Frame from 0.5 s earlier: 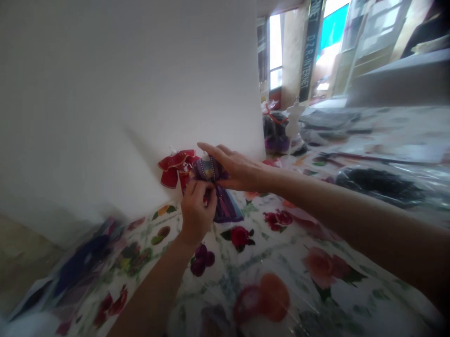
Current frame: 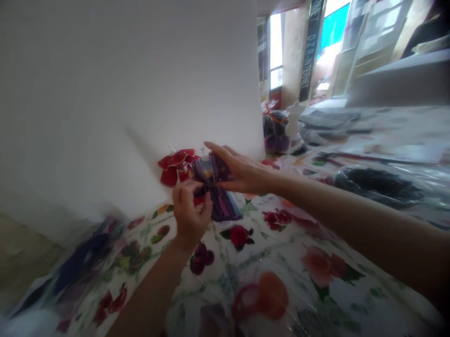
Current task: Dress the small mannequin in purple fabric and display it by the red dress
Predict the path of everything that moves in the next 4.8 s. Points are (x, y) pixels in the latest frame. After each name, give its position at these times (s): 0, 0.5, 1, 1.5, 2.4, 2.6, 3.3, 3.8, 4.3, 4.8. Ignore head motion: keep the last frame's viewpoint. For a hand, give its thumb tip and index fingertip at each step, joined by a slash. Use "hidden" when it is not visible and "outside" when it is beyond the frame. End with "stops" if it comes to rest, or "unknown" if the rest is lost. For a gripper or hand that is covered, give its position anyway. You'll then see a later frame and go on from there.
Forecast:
left hand: (207, 192)/(202, 183) (208, 188)/(192, 168) (207, 188)/(191, 167) (213, 182)/(206, 173) (210, 182)/(208, 176) (211, 182)/(208, 174) (208, 197)/(205, 195) (201, 188)/(204, 185) (207, 189)/(206, 187) (208, 192)/(203, 187)
right hand: (220, 184)/(204, 142) (218, 185)/(206, 145) (229, 187)/(227, 179) (219, 200)/(225, 197) (229, 195)/(228, 192) (233, 189)/(232, 186) (229, 187)/(228, 190) (227, 185)/(231, 189) (226, 183)/(228, 187) (225, 182)/(226, 185)

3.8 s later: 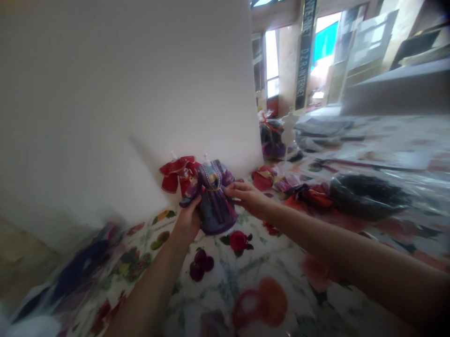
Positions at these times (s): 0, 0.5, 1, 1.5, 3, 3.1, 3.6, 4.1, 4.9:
left hand: (201, 194)/(204, 191) (207, 195)/(205, 193) (208, 197)/(203, 193) (213, 201)/(207, 197) (203, 156)/(205, 159) (203, 157)/(205, 160) (205, 155)/(207, 158) stops
right hand: (226, 191)/(230, 194) (225, 189)/(227, 193) (224, 188)/(225, 191) (225, 188)/(228, 191) (226, 189)/(227, 193) (225, 189)/(226, 192) (220, 185)/(224, 189) (221, 183)/(224, 187) (232, 175)/(234, 176)

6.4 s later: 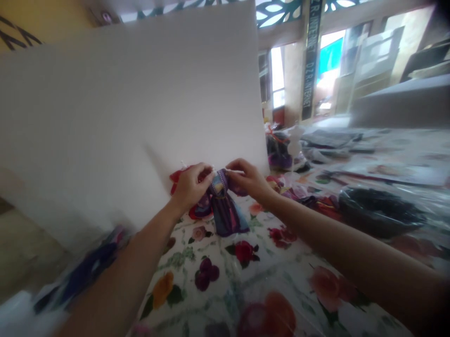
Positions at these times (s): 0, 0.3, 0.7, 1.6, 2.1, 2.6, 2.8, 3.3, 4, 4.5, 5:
left hand: (215, 174)/(215, 172) (212, 173)/(213, 171) (212, 181)/(210, 173) (216, 216)/(216, 212) (218, 206)/(215, 207) (217, 205)/(213, 207) (215, 205)/(211, 206) (213, 205)/(208, 204) (213, 201)/(211, 202) (212, 200)/(209, 201) (211, 180)/(204, 171)
right hand: (229, 171)/(229, 170) (230, 175)/(228, 174) (225, 176)/(226, 174) (245, 190)/(246, 190) (234, 199)/(234, 199) (230, 198)/(233, 201) (230, 198)/(233, 200) (230, 197)/(232, 200) (228, 194)/(231, 198) stops

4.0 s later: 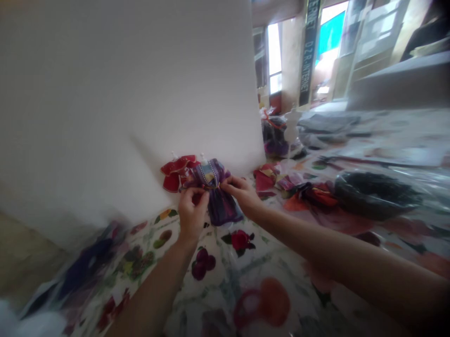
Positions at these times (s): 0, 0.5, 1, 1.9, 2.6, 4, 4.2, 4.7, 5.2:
left hand: (206, 192)/(204, 193) (205, 191)/(202, 193) (201, 171)/(194, 161) (206, 168)/(202, 162) (205, 167)/(202, 163) (207, 167)/(203, 163) (206, 167)/(204, 163) (207, 166)/(203, 162) (210, 170)/(204, 164)
right hand: (221, 185)/(225, 188) (221, 183)/(224, 186) (223, 184)/(225, 188) (221, 183)/(224, 186) (226, 182)/(228, 182) (219, 197)/(220, 196) (221, 196)/(222, 195) (225, 190)/(220, 186) (214, 167)/(211, 162)

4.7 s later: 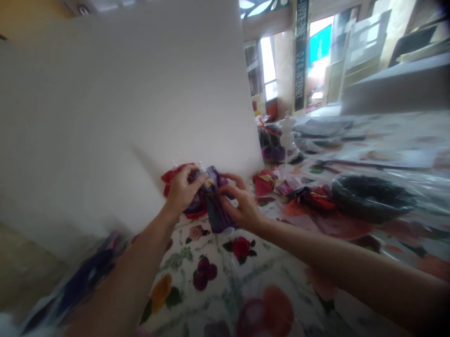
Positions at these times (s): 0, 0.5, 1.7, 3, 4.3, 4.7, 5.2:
left hand: (206, 173)/(202, 170) (209, 178)/(203, 171) (211, 181)/(204, 170) (204, 190)/(204, 192) (217, 188)/(210, 189) (216, 189)/(209, 190) (211, 188)/(211, 191)
right hand: (223, 197)/(219, 193) (212, 175)/(209, 170) (211, 167)/(210, 170) (208, 182)/(206, 171) (204, 170)/(202, 174) (204, 170)/(202, 174) (207, 167)/(206, 174)

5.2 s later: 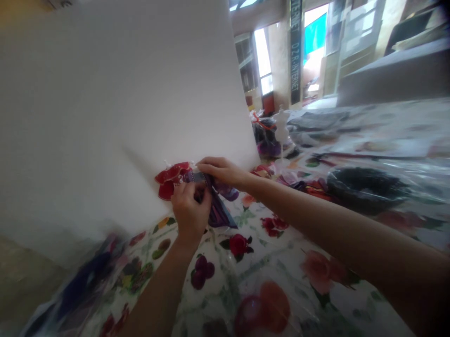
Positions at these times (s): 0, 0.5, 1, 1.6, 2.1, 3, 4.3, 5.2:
left hand: (205, 188)/(204, 190) (211, 193)/(206, 189) (208, 190)/(206, 193) (210, 191)/(205, 191) (208, 189)/(206, 191) (201, 189)/(197, 191) (195, 168)/(196, 159) (181, 153)/(181, 156)
right hand: (198, 166)/(198, 173) (203, 166)/(201, 174) (201, 166)/(200, 175) (203, 169)/(199, 173) (201, 168)/(197, 172) (197, 168)/(196, 170) (216, 165)/(211, 168) (229, 193)/(230, 195)

